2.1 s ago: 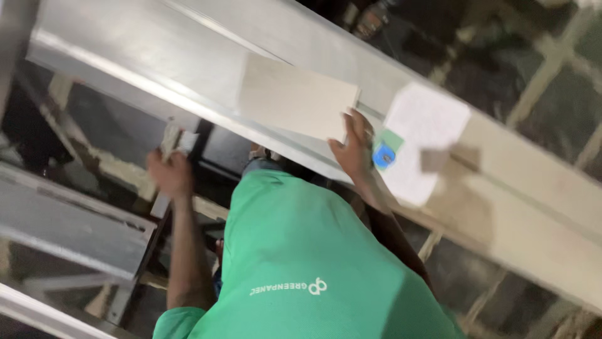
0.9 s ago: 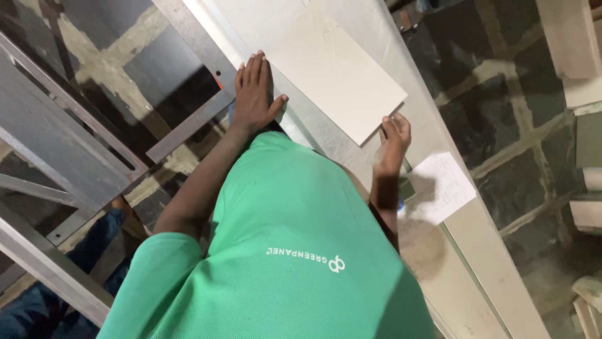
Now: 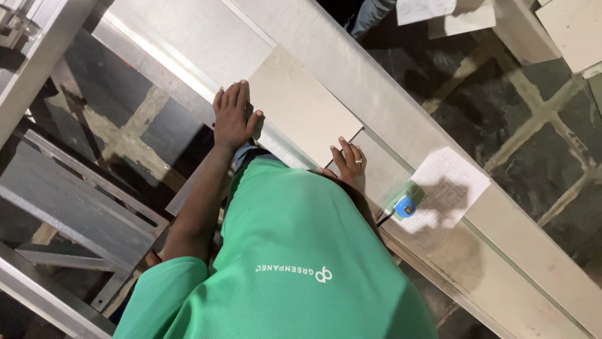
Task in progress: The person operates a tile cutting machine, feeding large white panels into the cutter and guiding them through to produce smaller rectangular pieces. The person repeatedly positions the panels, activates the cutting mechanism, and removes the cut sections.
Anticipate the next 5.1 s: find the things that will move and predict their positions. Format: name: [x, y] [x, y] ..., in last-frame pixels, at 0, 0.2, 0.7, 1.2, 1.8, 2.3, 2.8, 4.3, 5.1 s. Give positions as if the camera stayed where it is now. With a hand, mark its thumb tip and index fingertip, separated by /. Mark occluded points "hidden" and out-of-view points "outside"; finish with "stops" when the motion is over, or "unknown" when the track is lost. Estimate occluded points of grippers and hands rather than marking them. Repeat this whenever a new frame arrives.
small beige rectangular panel: [301, 105] [301, 104] [302, 105] [301, 106] [314, 113] [336, 134] [331, 117] [264, 8] outside
metal sliding saw table with crosscut fence: [268, 80] [268, 76] [283, 76] stops
left hand: [261, 111]/[242, 82] [260, 110]/[241, 81] [258, 110]/[239, 83] [257, 108]/[242, 82] [285, 130]/[267, 114] unknown
right hand: [320, 168]/[332, 148] [320, 166]/[332, 146] [319, 165]/[332, 146] [321, 164]/[335, 143] [336, 176]/[349, 152] [347, 185]/[360, 164] [354, 178]/[364, 160] [290, 83]/[299, 61] [284, 72]/[289, 42]

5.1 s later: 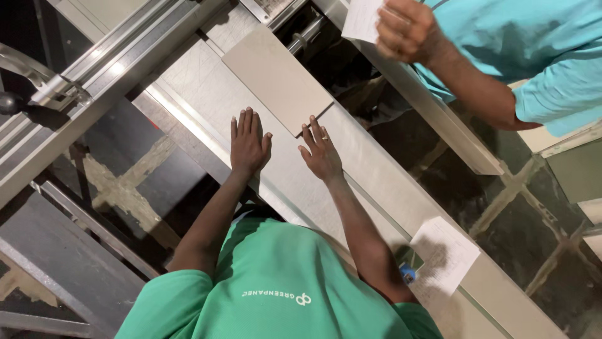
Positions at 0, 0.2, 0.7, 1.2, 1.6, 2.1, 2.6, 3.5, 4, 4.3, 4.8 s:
left hand: [268, 134]/[252, 113] [268, 133]/[253, 112] [268, 133]/[253, 113] [268, 133]/[254, 113] [267, 133]/[253, 113] [268, 134]/[254, 114] [267, 134]/[253, 113] [293, 137]/[255, 102] [291, 131]/[256, 100] stops
right hand: [300, 147]/[307, 124] [299, 149]/[310, 123] [302, 148]/[309, 131] [302, 148]/[309, 131] [302, 148]/[310, 131] [303, 147]/[310, 131] [303, 147]/[311, 127] [306, 141]/[317, 121] [304, 138]/[313, 118] [305, 138]/[313, 123] [307, 131]/[314, 118]

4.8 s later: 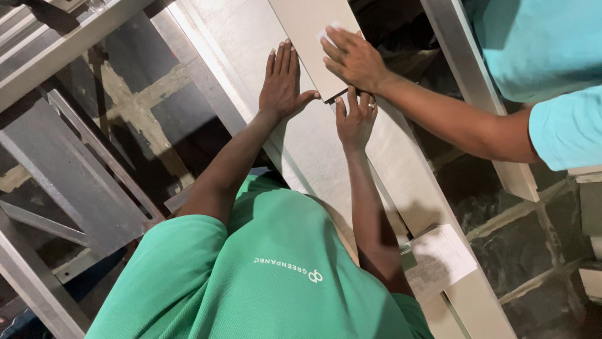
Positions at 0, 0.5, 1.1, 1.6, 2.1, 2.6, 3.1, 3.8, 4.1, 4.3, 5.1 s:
small beige rectangular panel: [314, 36] [326, 16] outside outside outside hidden hidden hidden hidden hidden hidden
left hand: [323, 96]/[291, 48] [331, 79]/[295, 31] [364, 10]/outside outside outside [233, 79]/[211, 68] [204, 157]/[204, 164] [212, 150]/[213, 179] [213, 152]/[214, 178] [211, 153]/[211, 169] [215, 161]/[214, 165]
right hand: [338, 100]/[351, 86] [340, 80]/[357, 71] [360, 22]/[388, 1] [335, 126]/[343, 108] [328, 148]/[340, 129] [325, 145]/[337, 127] [322, 137]/[333, 122] stops

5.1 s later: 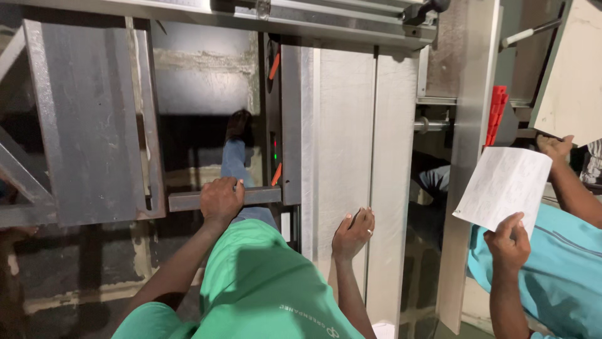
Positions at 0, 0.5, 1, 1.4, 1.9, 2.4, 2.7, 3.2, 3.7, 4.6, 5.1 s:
large cream marbled panel: [576, 75] [576, 75] [576, 75] [576, 75] [576, 75] [576, 75] [576, 75] [576, 75] [403, 155] [376, 124] [368, 119]
left hand: [241, 182]/[234, 185] [241, 184]/[236, 187] [241, 184]/[236, 187] [243, 184]/[237, 187] [242, 182]/[235, 181] [241, 181]/[230, 181] [254, 180]/[247, 172] [312, 114]/[325, 118] [306, 143]/[305, 137] [297, 151]/[297, 123] [309, 156]/[293, 113]
right hand: [350, 216]/[362, 208] [348, 215]/[360, 207] [349, 215]/[361, 206] [352, 216]/[365, 209] [355, 215]/[369, 209] [358, 222]/[372, 220] [359, 229]/[373, 229] [384, 255]/[378, 237] [424, 252]/[396, 209] [335, 184]/[330, 188] [476, 156]/[484, 158]

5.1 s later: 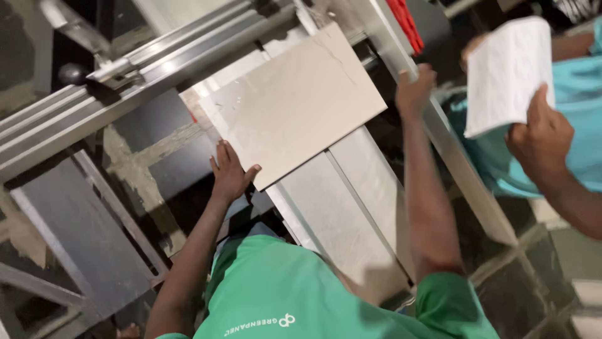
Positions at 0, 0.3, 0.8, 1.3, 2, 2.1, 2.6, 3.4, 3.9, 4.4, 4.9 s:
left hand: [260, 167]/[225, 143] [254, 170]/[225, 147] [219, 219]/[214, 237] [222, 221]/[219, 241] [224, 225]/[221, 232] [225, 225]/[219, 236] [223, 223]/[215, 237] [224, 228]/[218, 227] [221, 226]/[215, 224] [220, 222]/[211, 231] [218, 221]/[211, 228]
right hand: [402, 73]/[413, 70] [396, 42]/[416, 44] [389, 29]/[405, 33] [390, 24]/[396, 31] [365, 3]/[380, 5] outside outside [403, 20]/[411, 15] outside outside [210, 2]/outside

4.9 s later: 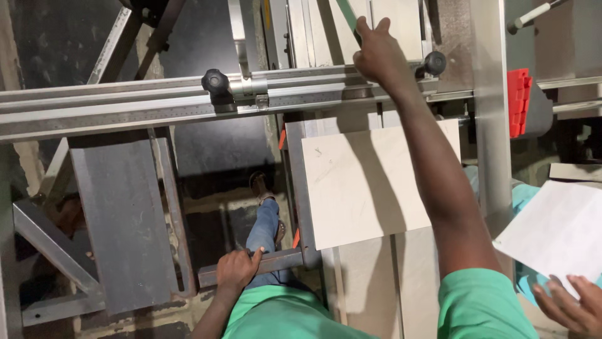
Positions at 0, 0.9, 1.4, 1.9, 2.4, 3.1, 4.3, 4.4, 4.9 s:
large cream marbled panel: [384, 184] [384, 184] [384, 184] [384, 181] [406, 169] [413, 159] [407, 161] [408, 160] [402, 161]
narrow green offcut strip: [346, 13] [541, 99] hidden hidden hidden hidden hidden hidden hidden
left hand: [260, 255]/[249, 257] [283, 258]/[275, 252] [288, 258]/[276, 259] [290, 259]/[276, 259] [293, 266]/[277, 258] [261, 259]/[247, 256] [261, 257]/[246, 254] [259, 255]/[245, 253] [244, 249]/[230, 254]
right hand: [369, 57]/[366, 24] [518, 128]/[532, 123] [462, 138]/[489, 128] [310, 243]/[328, 217] [331, 216]/[346, 192] [340, 207]/[358, 180] [339, 205]/[358, 178] stops

